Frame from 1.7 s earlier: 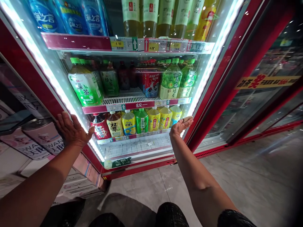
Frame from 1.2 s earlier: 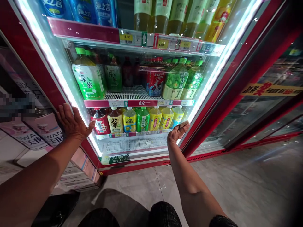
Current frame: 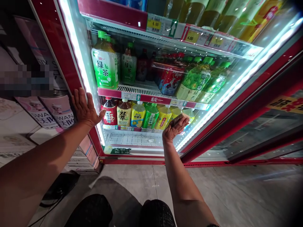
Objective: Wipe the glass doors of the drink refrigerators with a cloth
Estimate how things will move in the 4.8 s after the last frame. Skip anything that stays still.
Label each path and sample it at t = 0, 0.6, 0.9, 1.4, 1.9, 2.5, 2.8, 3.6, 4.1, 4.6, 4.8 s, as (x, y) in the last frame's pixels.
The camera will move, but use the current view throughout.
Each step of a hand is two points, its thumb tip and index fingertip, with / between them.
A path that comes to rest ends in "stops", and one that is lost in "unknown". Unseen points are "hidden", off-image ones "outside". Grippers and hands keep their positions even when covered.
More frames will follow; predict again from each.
small beige cloth: (180, 120) (172, 116) (176, 126) (166, 117) (158, 119) (160, 119) (140, 119) (132, 119) (125, 118) (129, 110) (117, 118)
left hand: (107, 112)/(88, 93) (108, 112)/(90, 92) (107, 111)/(91, 91) (109, 113)/(92, 92) (109, 113)/(93, 93) (108, 112)/(94, 94) (109, 113)/(94, 94) (107, 112)/(94, 94) (106, 111)/(98, 94) (104, 110)/(98, 95) (102, 111)/(95, 96)
right hand: (171, 124)/(184, 117) (162, 122)/(173, 113) (169, 128)/(181, 124) (157, 122)/(165, 114) (149, 123)/(158, 114) (151, 124)/(161, 116) (135, 128)/(134, 118) (131, 127)/(125, 118) (121, 128)/(117, 118) (125, 121)/(122, 110) (117, 128)/(108, 120)

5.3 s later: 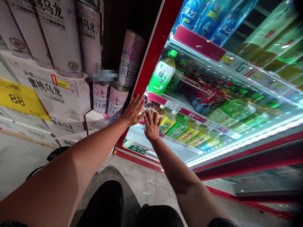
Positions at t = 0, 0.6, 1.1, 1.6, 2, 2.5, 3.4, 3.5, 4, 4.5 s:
small beige cloth: (154, 113) (147, 109) (142, 110) (137, 117) (142, 114) (144, 118) (147, 125) (147, 127) (149, 125) (158, 125)
left hand: (145, 115)/(146, 99) (131, 113)/(140, 103) (127, 121)/(133, 108) (125, 128)/(128, 115) (129, 119)/(135, 107) (129, 119)/(136, 107) (132, 125)/(134, 111) (131, 125)/(134, 111) (134, 126)/(135, 113) (143, 133)/(142, 118)
right hand: (147, 123)/(142, 113) (142, 118)/(135, 108) (137, 118)/(130, 110) (131, 123)/(126, 116) (134, 119)/(129, 111) (137, 123)/(131, 117) (144, 131)/(139, 125) (143, 134)/(137, 128) (146, 133)/(142, 126) (156, 132)/(153, 125)

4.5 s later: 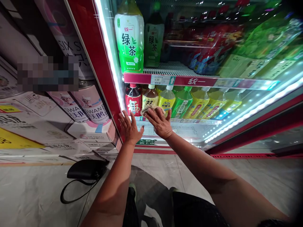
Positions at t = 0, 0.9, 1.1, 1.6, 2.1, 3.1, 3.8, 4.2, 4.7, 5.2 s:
small beige cloth: (152, 112) (161, 119) (174, 113) (172, 121) (178, 122) (217, 125) (231, 129) (235, 124) (244, 123) (235, 132)
left hand: (142, 126)/(132, 111) (148, 126)/(142, 110) (151, 128)/(148, 113) (154, 127)/(148, 112) (159, 131)/(156, 117) (159, 134)/(157, 118) (160, 134)/(157, 118) (161, 134)/(155, 118) (160, 135)/(155, 118) (159, 136)/(155, 120)
right hand: (154, 121)/(145, 114) (161, 128)/(152, 123) (172, 123)/(168, 114) (172, 128)/(166, 122) (171, 129)/(172, 122) (203, 128)/(216, 123) (221, 131)/(237, 129) (222, 128)/(242, 122) (234, 126)/(254, 120) (229, 132)/(245, 130)

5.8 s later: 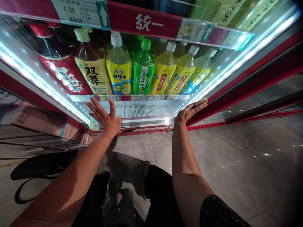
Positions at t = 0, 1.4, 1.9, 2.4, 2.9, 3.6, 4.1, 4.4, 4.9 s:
small beige cloth: (198, 104) (173, 100) (172, 106) (169, 106) (152, 105) (140, 103) (113, 105) (116, 105) (109, 106)
left hand: (121, 118)/(111, 99) (121, 122)/(116, 103) (119, 124)/(117, 105) (110, 125)/(108, 106) (106, 124)/(101, 105) (100, 124)/(91, 105) (96, 125)/(79, 107) (94, 126)/(79, 108) (94, 128)/(80, 108)
right hand: (193, 105)/(206, 102) (161, 106)/(175, 97) (156, 110)/(172, 102) (156, 111)/(167, 102) (145, 114)/(146, 106) (136, 113)/(135, 104) (114, 117)/(107, 109) (116, 117)/(108, 109) (112, 117)/(101, 110)

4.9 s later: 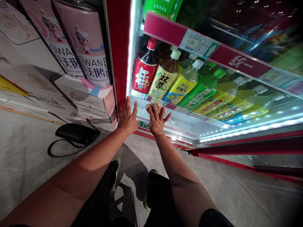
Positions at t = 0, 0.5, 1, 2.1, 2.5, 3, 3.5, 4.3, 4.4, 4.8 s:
small beige cloth: (154, 108) (145, 104) (136, 102) (135, 105) (136, 108) (141, 112) (149, 112) (160, 115) (165, 112) (164, 119)
left hand: (137, 120)/(136, 101) (135, 121)/(134, 102) (119, 103)/(123, 92) (125, 110)/(122, 94) (129, 112)/(123, 98) (132, 116)/(126, 98) (136, 120)/(131, 102) (140, 122)/(133, 103) (142, 120)/(136, 101) (145, 120)/(140, 102)
right hand: (152, 117)/(147, 108) (142, 115)/(137, 104) (135, 112)/(127, 102) (132, 114)/(124, 106) (133, 117)/(127, 110) (141, 120)/(134, 113) (149, 121)/(142, 114) (161, 123)/(155, 115) (163, 121)/(158, 113) (165, 126)/(160, 119)

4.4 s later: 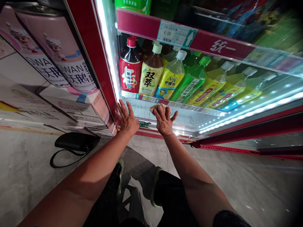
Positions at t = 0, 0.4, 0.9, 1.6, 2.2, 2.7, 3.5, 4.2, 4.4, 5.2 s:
small beige cloth: (159, 108) (159, 116) (164, 116) (173, 119) (178, 121) (192, 122) (203, 121) (216, 122) (219, 122) (233, 126)
left hand: (136, 120)/(127, 102) (139, 120)/(131, 102) (144, 121)/(140, 102) (146, 121)/(140, 102) (145, 123)/(140, 104) (145, 124)/(140, 104) (150, 122)/(147, 103) (154, 122)/(152, 103) stops
right hand: (158, 118)/(152, 111) (161, 123)/(155, 117) (163, 124)/(158, 118) (167, 122)/(169, 117) (175, 117)/(185, 124) (195, 119)/(198, 123) (207, 118)/(216, 118) (216, 122)/(227, 123) (218, 121)/(230, 123) (230, 124)/(240, 122)

